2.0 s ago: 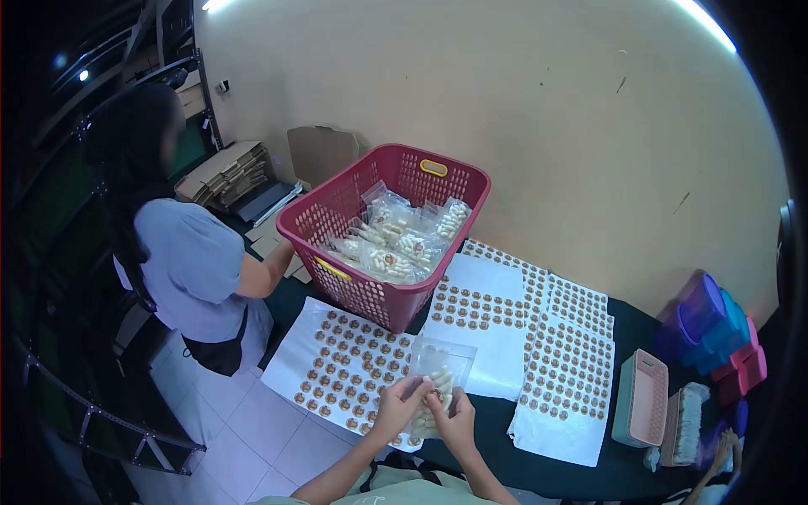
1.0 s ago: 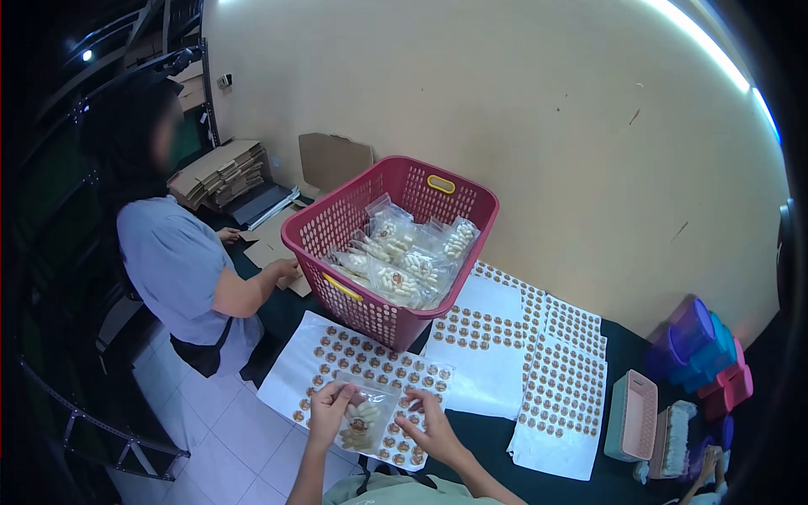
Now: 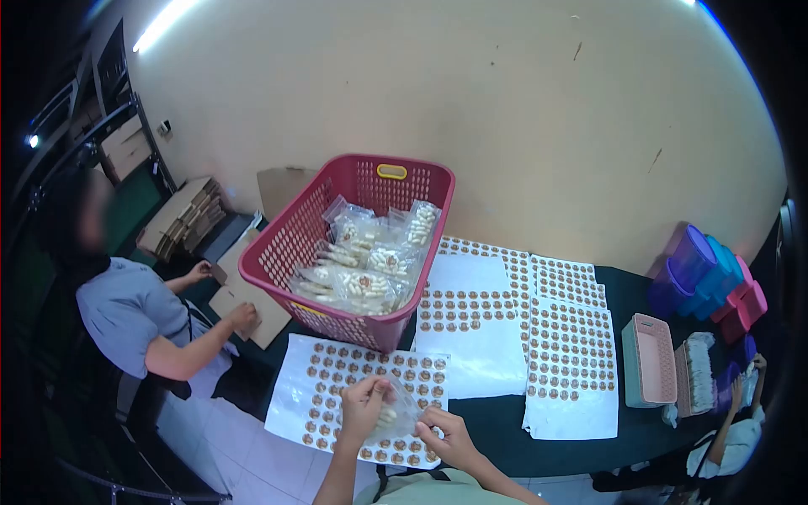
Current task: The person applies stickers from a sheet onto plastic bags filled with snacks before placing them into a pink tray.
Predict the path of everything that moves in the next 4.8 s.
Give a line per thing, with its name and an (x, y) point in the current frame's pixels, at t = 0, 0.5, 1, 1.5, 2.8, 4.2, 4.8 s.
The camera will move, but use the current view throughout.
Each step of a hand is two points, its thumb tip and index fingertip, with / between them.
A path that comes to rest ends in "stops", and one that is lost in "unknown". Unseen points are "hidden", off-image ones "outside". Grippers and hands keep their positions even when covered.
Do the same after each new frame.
clear zip bag of white snacks: (393, 412) (452, 388) (459, 422) (464, 412) (569, 391) (534, 349) (409, 274)
left hand: (386, 381)/(390, 387) (436, 403)/(439, 393) (457, 399)/(456, 397) (462, 382)/(457, 387) (547, 410)/(546, 406) (507, 376)/(508, 376) (400, 298)/(397, 293)
right hand: (418, 428)/(422, 431) (458, 401)/(465, 386) (474, 410)/(481, 411) (491, 426)/(496, 427) (564, 412)/(556, 402) (572, 408)/(569, 389) (583, 409)/(578, 405)

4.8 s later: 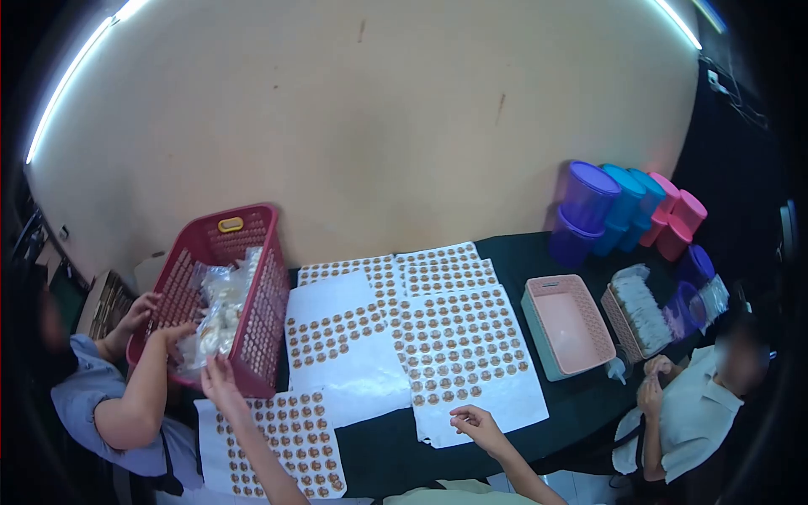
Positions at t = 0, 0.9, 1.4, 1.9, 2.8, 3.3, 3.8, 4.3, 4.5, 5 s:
clear zip bag of white snacks: hidden (648, 389) (648, 389) (572, 306) (562, 322) (515, 396) (460, 410) (407, 439) (384, 442) (363, 456)
left hand: (208, 360)/(209, 354) (355, 364)/(354, 354) (493, 412)/(488, 397) (446, 407)/(436, 397) (539, 377)/(524, 356) (504, 403)/(502, 382) (469, 420)/(457, 415) (421, 447)/(413, 436) (400, 452)/(391, 441) (379, 463)/(369, 452)
right hand: (453, 421)/(451, 415) (514, 404)/(513, 400) (548, 369)/(542, 376) (558, 328)/(572, 314) (573, 337)/(574, 319) (533, 383)/(517, 384) (483, 432)/(481, 420) (439, 459)/(437, 464) (451, 424)/(446, 425) (473, 394)/(480, 388)

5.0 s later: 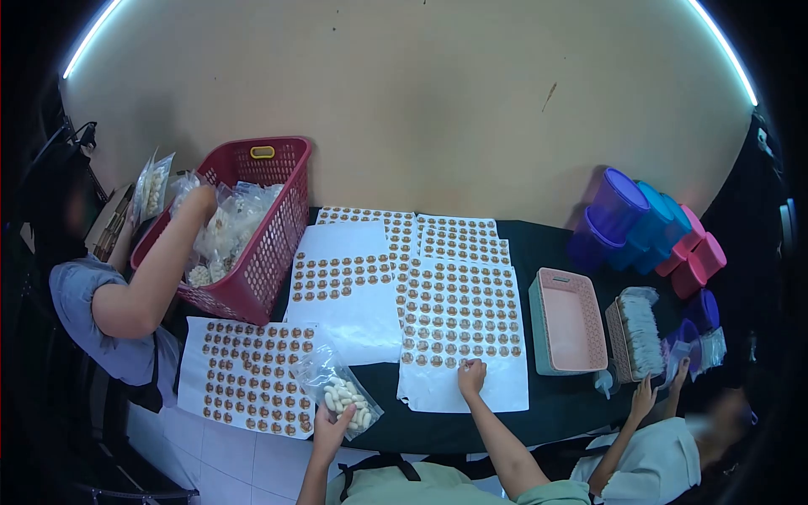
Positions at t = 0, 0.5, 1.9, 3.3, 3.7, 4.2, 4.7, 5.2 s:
clear zip bag of white snacks: (338, 394) (370, 391) (382, 400) (388, 358) (397, 363) (368, 348) (377, 339) (394, 344)
round brown sticker: (463, 364) (444, 371) (394, 412) (394, 368) (405, 373) (378, 359) (385, 351) hidden
left hand: (353, 406)/(346, 393) (383, 409)/(375, 392) (388, 419)/(392, 407) (387, 373)/(391, 368) (396, 383)/(397, 377) (375, 351)/(373, 355) (379, 359)/(383, 350) (392, 358)/(390, 352)
right hand: (461, 365)/(469, 361) (453, 372)/(454, 374) (401, 416)/(411, 404) (404, 372)/(405, 362) (407, 368)/(412, 366) (381, 370)/(391, 357) (391, 355)/(395, 344) (398, 361)/(398, 354)

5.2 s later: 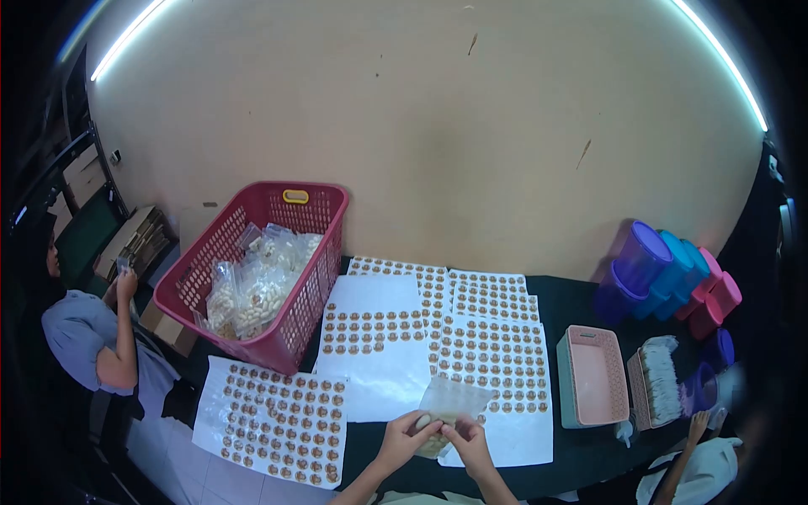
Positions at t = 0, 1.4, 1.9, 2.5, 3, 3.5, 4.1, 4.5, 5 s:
clear zip bag of white snacks: (446, 417) (453, 410) (441, 399) (453, 406) (456, 411) (451, 409) (451, 422) stops
round brown sticker: hidden hidden (436, 408) (449, 414) (455, 416) (450, 415) (449, 425) stops
left hand: (438, 426)/(436, 419) (449, 418)/(449, 412) (428, 397)/(435, 400) (443, 408)/(447, 409) (450, 420)/(451, 413) (445, 418)/(447, 412) (445, 429)/(445, 423) stops
right hand: (444, 428)/(443, 421) (454, 410)/(453, 412) (439, 420)/(444, 410) (454, 424)/(456, 418) (463, 426)/(461, 421) (458, 423)/(456, 418) (459, 427)/(455, 427) stops

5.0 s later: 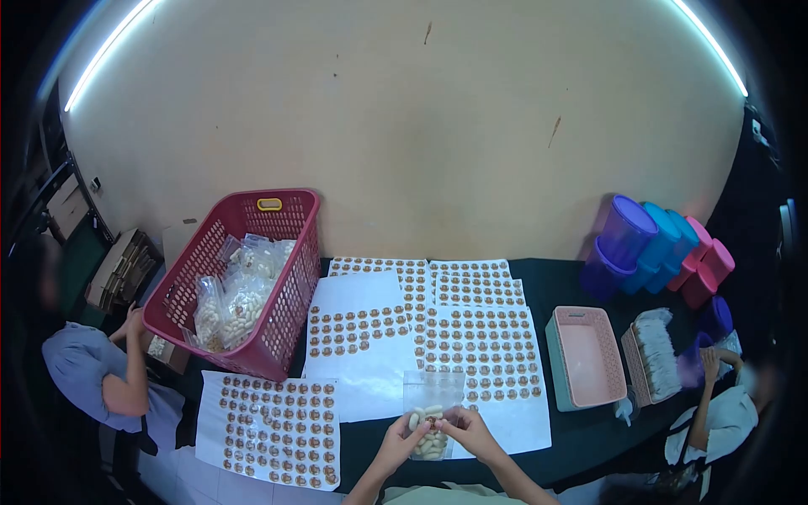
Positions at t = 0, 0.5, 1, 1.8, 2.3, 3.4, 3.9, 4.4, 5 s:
clear zip bag of white snacks: (432, 415) (426, 407) (419, 416) (415, 416) (420, 415) (382, 413) (413, 409) (410, 405) (395, 419)
left hand: (428, 424)/(430, 417) (420, 413)/(423, 407) (392, 393)/(401, 393) (387, 391)/(396, 392) (406, 411)/(407, 409) (369, 383)/(369, 395) (410, 399)/(413, 388) (411, 390)/(407, 398) (386, 392)/(381, 404)
right hand: (439, 424)/(438, 422) (432, 414)/(433, 415) (424, 421)/(424, 416) (414, 422)/(419, 417) (418, 417)/(434, 394) (399, 435)/(406, 433) (420, 406)/(420, 392) (417, 401)/(423, 400) (420, 432)/(434, 432)

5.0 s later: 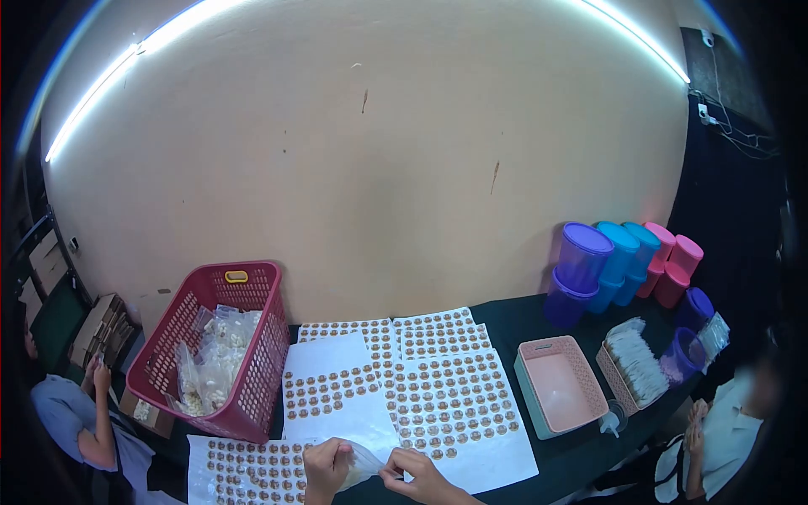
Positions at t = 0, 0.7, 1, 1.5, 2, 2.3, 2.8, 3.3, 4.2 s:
clear zip bag of white snacks: (360, 465) (374, 479) (378, 474) (427, 456) (437, 462) (424, 448) (290, 453) (176, 359) hidden
round brown sticker: hidden hidden hidden hidden (436, 463) (424, 453) (291, 448) hidden hidden
left hand: (347, 442)/(346, 453) (368, 447)/(374, 457) (367, 443)/(373, 449) (422, 472)/(406, 449) (415, 496)/(419, 487) (404, 484)/(409, 481) (273, 474)/(275, 469) (164, 392)/(162, 389) outside/(284, 499)
right hand: (383, 475)/(397, 474) (403, 473)/(407, 479) (410, 465)/(411, 471) (440, 468)/(427, 465) (443, 495)/(443, 498) (428, 486)/(422, 483) (317, 492)/(314, 489) (327, 492)/(327, 489) (372, 489)/(375, 487)

